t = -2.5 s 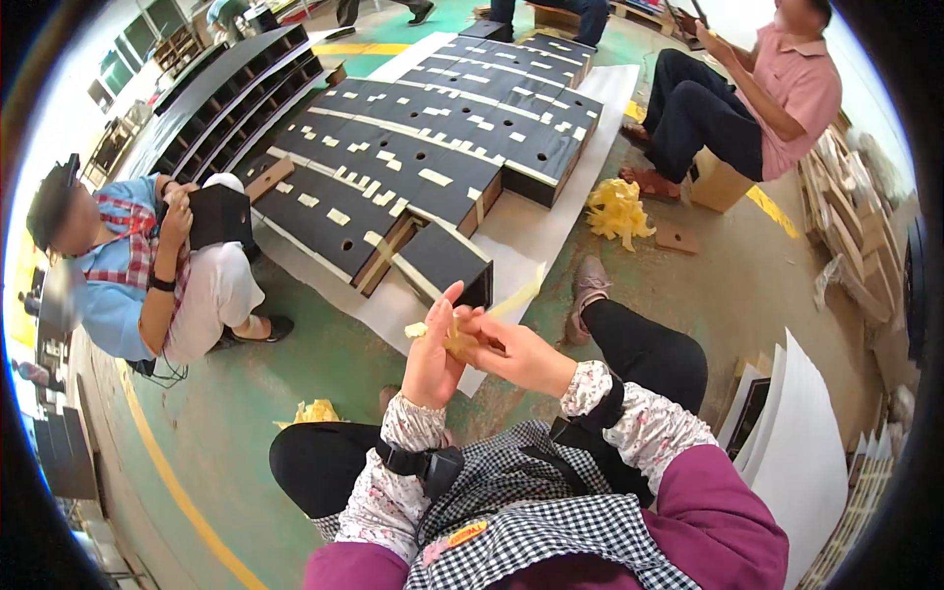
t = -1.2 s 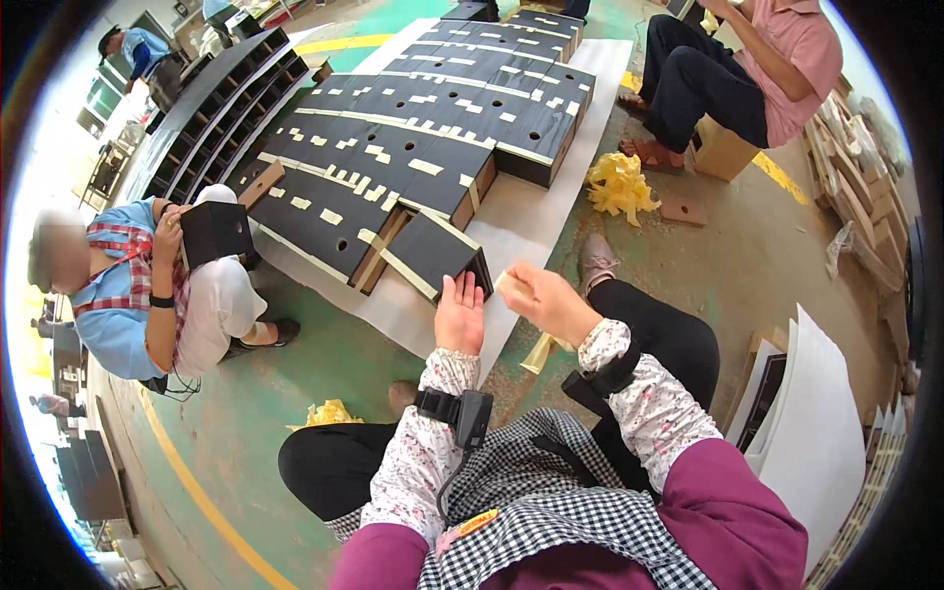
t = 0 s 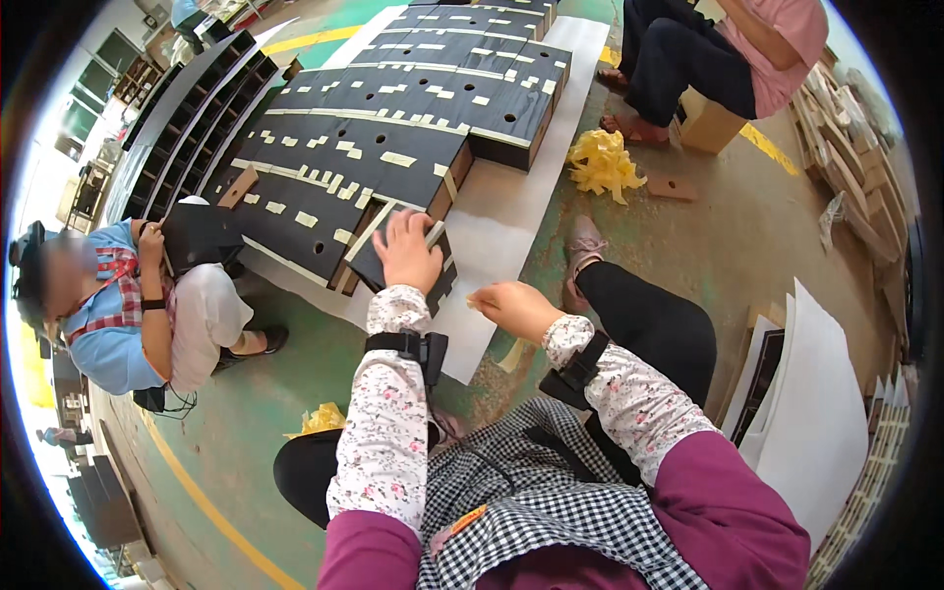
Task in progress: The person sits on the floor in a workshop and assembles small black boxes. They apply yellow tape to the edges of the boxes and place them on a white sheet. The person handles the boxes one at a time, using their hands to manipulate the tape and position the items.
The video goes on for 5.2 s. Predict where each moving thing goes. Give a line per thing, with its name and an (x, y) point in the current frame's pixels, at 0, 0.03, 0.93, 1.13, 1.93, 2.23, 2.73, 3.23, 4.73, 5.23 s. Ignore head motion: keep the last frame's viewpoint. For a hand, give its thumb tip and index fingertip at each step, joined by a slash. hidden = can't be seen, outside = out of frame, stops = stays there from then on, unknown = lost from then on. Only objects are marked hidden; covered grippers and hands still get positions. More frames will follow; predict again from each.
small black box: (401, 260) (400, 258) (406, 273) (405, 273) (414, 281) (414, 280) (414, 280) (416, 280) (407, 282) (417, 294)
wad of yellow masking tape: (504, 332) (506, 332) (496, 331) (495, 332) (507, 246) (516, 265) (493, 337) (582, 471) (496, 308) (496, 293)
left hand: (433, 247)/(426, 224) (431, 250)/(423, 225) (442, 286)/(440, 267) (443, 286)/(442, 271) (438, 288)/(405, 236) (441, 290)/(404, 239) (427, 270)/(405, 238) (420, 262)/(395, 236) (383, 293)/(384, 293) (401, 250)/(382, 256)
right hand: (479, 305)/(476, 303) (479, 306)/(478, 305) (474, 293)/(471, 289) (473, 295)/(471, 291) (462, 268)/(454, 260) (472, 282)/(467, 277) (465, 289)/(461, 282) (539, 430)/(524, 424) (486, 306)/(484, 296) (492, 297)/(483, 277)

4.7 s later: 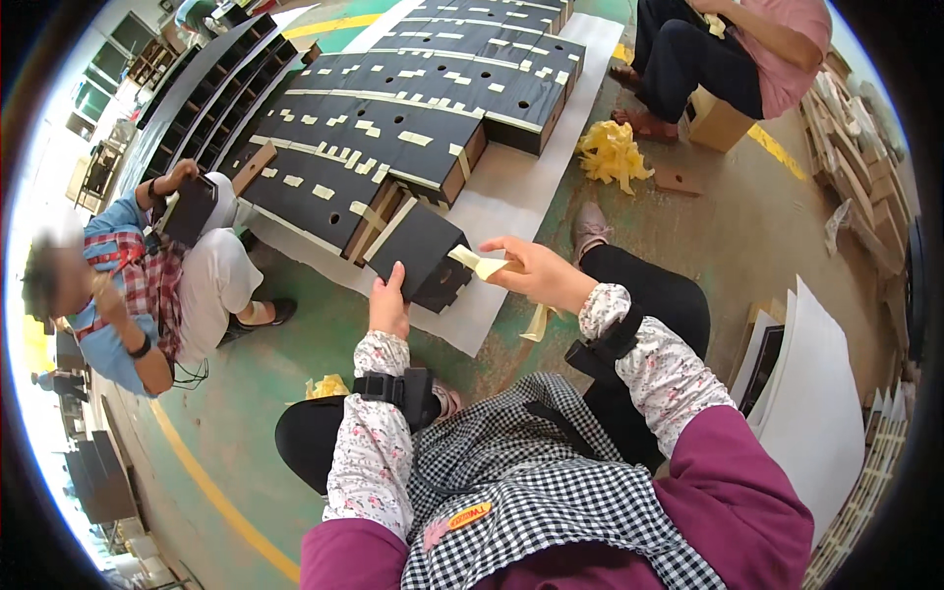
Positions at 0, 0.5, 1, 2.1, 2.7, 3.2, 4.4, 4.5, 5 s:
wad of yellow masking tape: (504, 277) (505, 265) (505, 269) (502, 277) (524, 270) (509, 292) (484, 308) (481, 301) (489, 300)
left hand: (396, 263)/(396, 266) (416, 224)/(397, 231) (448, 274)/(447, 222) (456, 262)/(447, 253) (436, 254)/(419, 221) (430, 239)/(409, 213) (429, 237)/(402, 218) stops
right hand: (495, 274)/(493, 266) (501, 268)/(493, 250) (501, 272)/(495, 258) (501, 283)/(492, 265) (474, 277)/(464, 255) (508, 269)/(502, 243) (479, 275)/(476, 263) (477, 262)/(474, 253) (448, 255)/(458, 258)

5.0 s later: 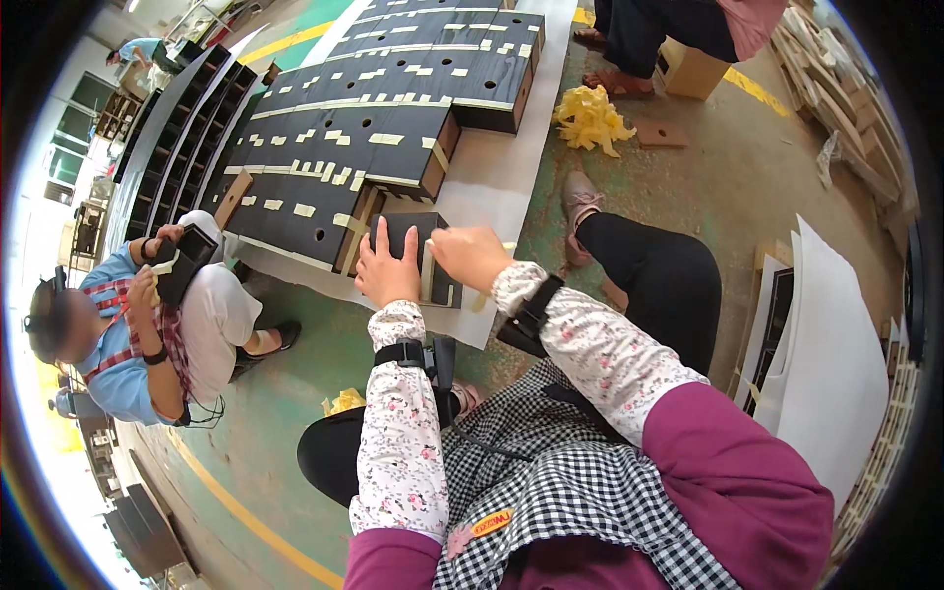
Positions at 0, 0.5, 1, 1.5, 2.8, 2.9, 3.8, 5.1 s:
wad of yellow masking tape: (487, 288) (586, 418) (499, 284) (462, 298) (494, 377) (510, 405) (463, 348) (457, 273)
left hand: (414, 232)/(382, 220) (408, 230)/(374, 220) (428, 250)/(369, 233) unknown
right hand: (437, 249)/(448, 250) (531, 385)/(534, 384) (493, 254)/(482, 246) (463, 271)/(464, 271) (471, 353)/(470, 351) (471, 372)/(469, 369) (475, 367)/(481, 362) (453, 270)/(447, 266)

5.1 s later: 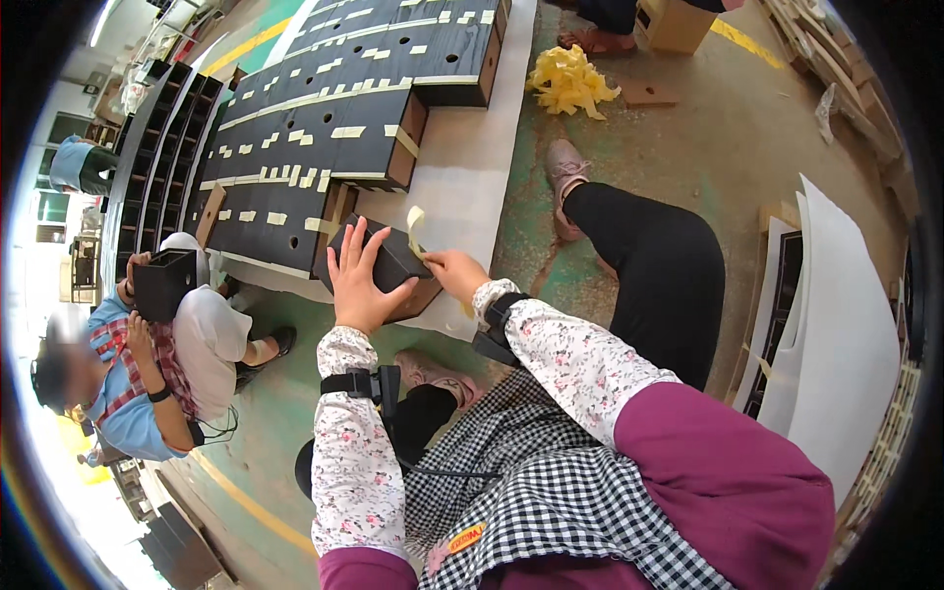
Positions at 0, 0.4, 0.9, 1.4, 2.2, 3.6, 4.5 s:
small black box: (381, 267) (377, 270) (369, 270) (373, 273) (386, 269) (338, 290) (338, 290)
wad of yellow masking tape: (435, 265) (459, 316) (457, 327) (513, 269) (704, 272) (438, 317) (463, 342)
brown wooden panel: (417, 299) (413, 297) (418, 271) (455, 209) (644, 260) hidden hidden
left hand: (409, 280)/(386, 229) (409, 274)/(379, 226) (398, 241)/(347, 224) (387, 232)/(347, 225) (381, 230)/(347, 222) (412, 336)/(380, 269) (425, 323)/(440, 326)
right hand: (430, 264)/(424, 260) (474, 316)/(474, 316) (424, 314)/(422, 281) (467, 231)/(479, 239) (654, 275)/(656, 269) (411, 279)/(373, 266) (444, 331)/(401, 311)

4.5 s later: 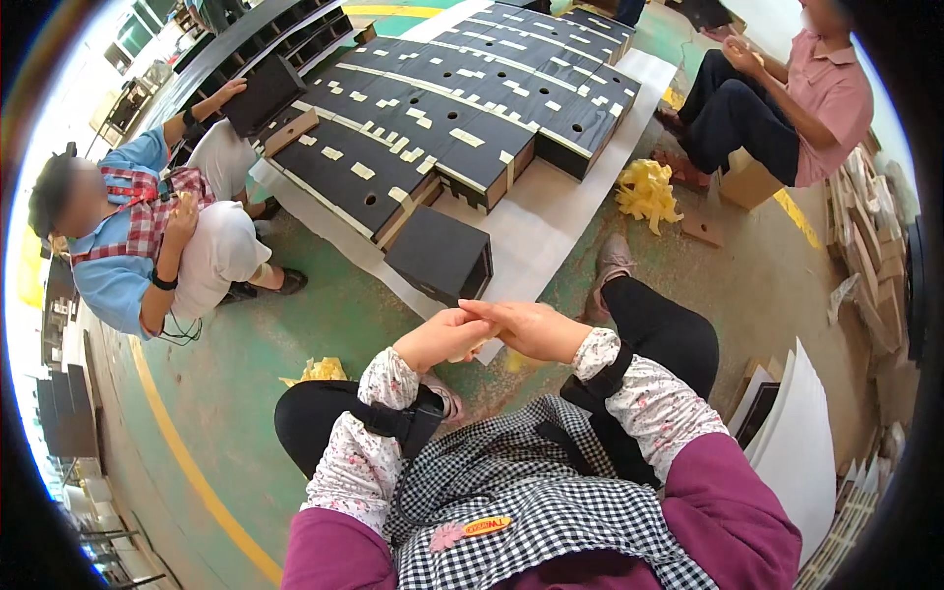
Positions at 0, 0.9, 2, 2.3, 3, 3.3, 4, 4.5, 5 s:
small black box: (440, 257) (460, 266) (453, 273) (466, 259) (449, 257) stops
wad of yellow masking tape: (509, 354) (566, 319) (540, 310) (545, 312) (530, 327) (552, 297) (550, 306) (576, 233) (558, 245)
left hand: (487, 323)/(491, 333) (465, 307)/(460, 293) (419, 258)/(437, 257) (434, 252)/(444, 266) (487, 274)/(487, 271) (461, 259)/(461, 258) (500, 257)/(491, 245) (486, 271)/(470, 224) (491, 270)/(468, 221)
right hand: (497, 338)/(470, 304) (540, 261)/(532, 276) (520, 257)/(515, 265) (519, 266)/(512, 272) (499, 296)/(504, 306) (548, 249)/(538, 258) (540, 255)/(532, 261) (516, 240)/(509, 229) (512, 267)/(506, 254)

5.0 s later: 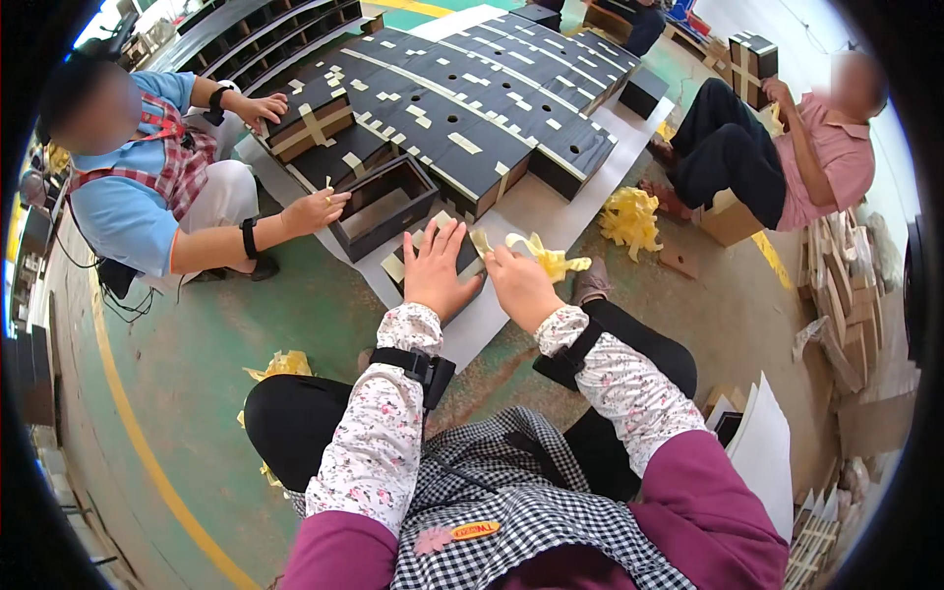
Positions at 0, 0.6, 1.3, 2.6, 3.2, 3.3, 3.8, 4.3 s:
small black box: (435, 265) (443, 267) (452, 262) (438, 288) (448, 266) (458, 266) (452, 266) (450, 264)
wad of yellow masking tape: (549, 261) (531, 305) (504, 366) (575, 336) (565, 338) (566, 340) (572, 333) (572, 335)
left hand: (477, 278)/(461, 225) (474, 284)/(464, 224) (487, 259)/(464, 220) (410, 237)/(415, 261) (415, 261)/(394, 265) (445, 257)/(426, 245) (496, 267)/(484, 240) (498, 267)/(488, 242)
right hand: (500, 277)/(496, 264) (502, 311)/(496, 299) (514, 383)/(506, 373) (575, 293)/(561, 289) (564, 291)/(553, 291) (565, 291)/(554, 289) (580, 284)/(568, 279) (577, 288)/(565, 282)

